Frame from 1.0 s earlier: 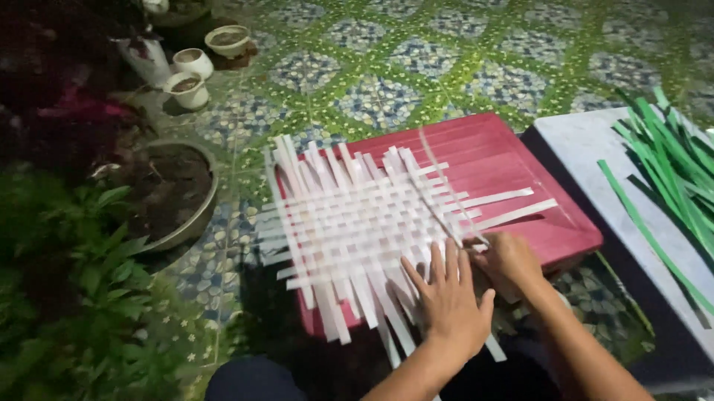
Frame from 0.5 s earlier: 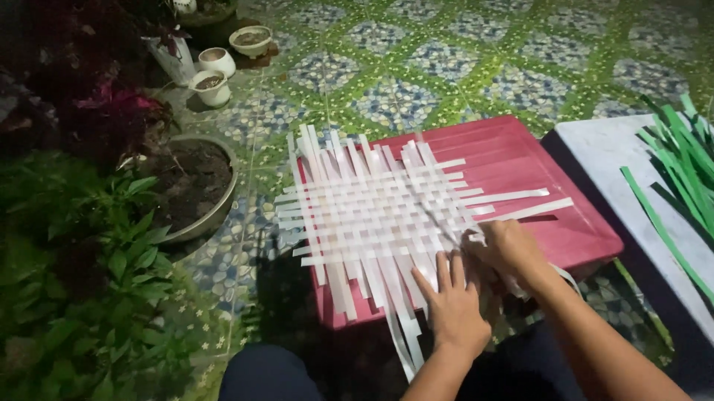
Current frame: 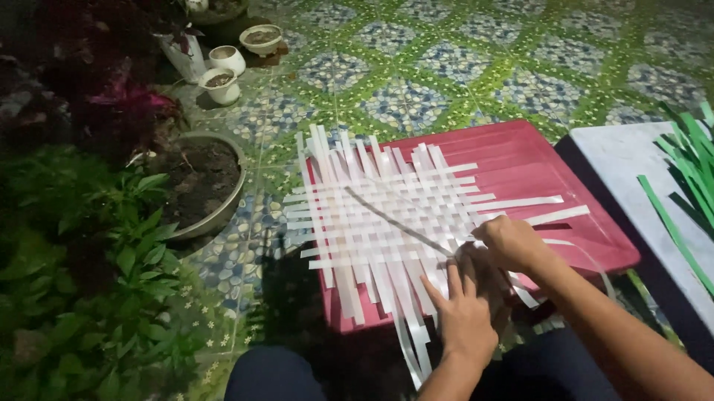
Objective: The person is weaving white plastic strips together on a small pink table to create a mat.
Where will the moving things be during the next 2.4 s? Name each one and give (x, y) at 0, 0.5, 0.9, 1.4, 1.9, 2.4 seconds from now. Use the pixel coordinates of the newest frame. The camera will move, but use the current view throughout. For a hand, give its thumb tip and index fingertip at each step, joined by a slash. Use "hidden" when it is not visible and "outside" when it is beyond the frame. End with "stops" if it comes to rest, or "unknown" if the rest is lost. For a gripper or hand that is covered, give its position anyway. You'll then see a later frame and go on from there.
long white plastic strip: (475, 242) (472, 241) (445, 245) (448, 241) (434, 242) (434, 255)
left hand: (493, 314)/(479, 305) (501, 316)/(479, 305) (509, 308)/(490, 280) (518, 295)/(489, 275) (463, 311)/(446, 291) (463, 320)/(441, 314)
right hand: (469, 247)/(491, 248) (475, 242)/(487, 247) (453, 244)/(463, 254) (444, 247)/(464, 250) (424, 249)/(445, 252) (441, 267)/(440, 254)

